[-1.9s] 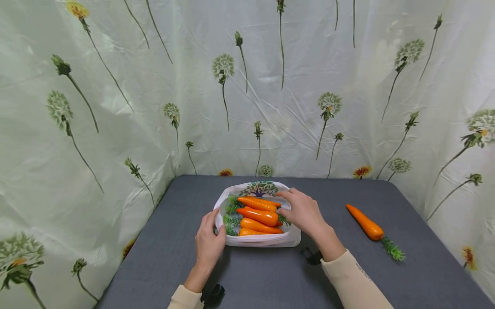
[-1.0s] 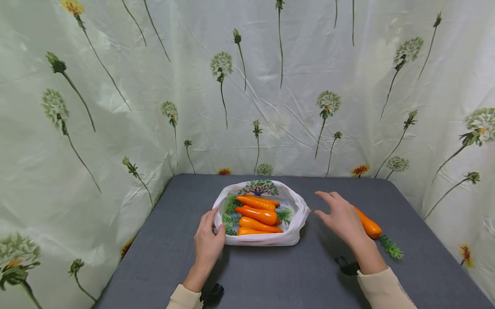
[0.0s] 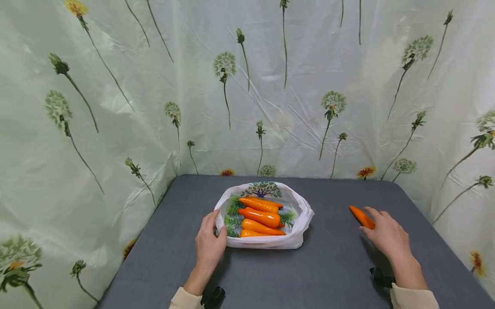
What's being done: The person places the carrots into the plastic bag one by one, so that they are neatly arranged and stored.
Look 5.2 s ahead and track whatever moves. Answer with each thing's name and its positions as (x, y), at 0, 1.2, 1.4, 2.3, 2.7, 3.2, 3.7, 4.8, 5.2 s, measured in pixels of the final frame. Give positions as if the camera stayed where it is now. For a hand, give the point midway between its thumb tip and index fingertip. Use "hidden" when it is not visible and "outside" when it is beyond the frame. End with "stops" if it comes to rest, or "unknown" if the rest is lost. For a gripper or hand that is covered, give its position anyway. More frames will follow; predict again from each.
orange carrot with green leaves: (368, 223) (367, 225) (367, 225) (364, 225) (360, 223) (357, 219) (352, 214) (325, 199) (315, 191)
right hand: (362, 221) (365, 228) (365, 228) (362, 227) (358, 225) (355, 222) (350, 218) (324, 203) (313, 195)

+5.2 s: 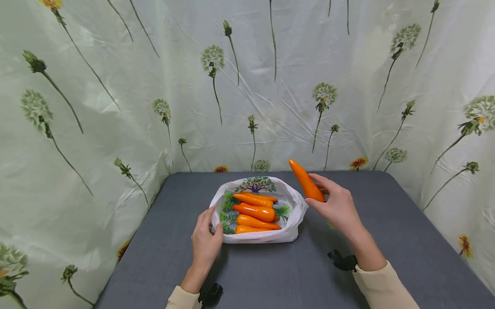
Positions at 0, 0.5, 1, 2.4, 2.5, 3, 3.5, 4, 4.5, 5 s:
orange carrot with green leaves: (308, 185) (287, 180) (268, 180) (249, 219) (248, 221) (250, 222) stops
right hand: (307, 189) (285, 185) (265, 185) (250, 222) (250, 223) (254, 226) (254, 226) (257, 221) (259, 217) (274, 212)

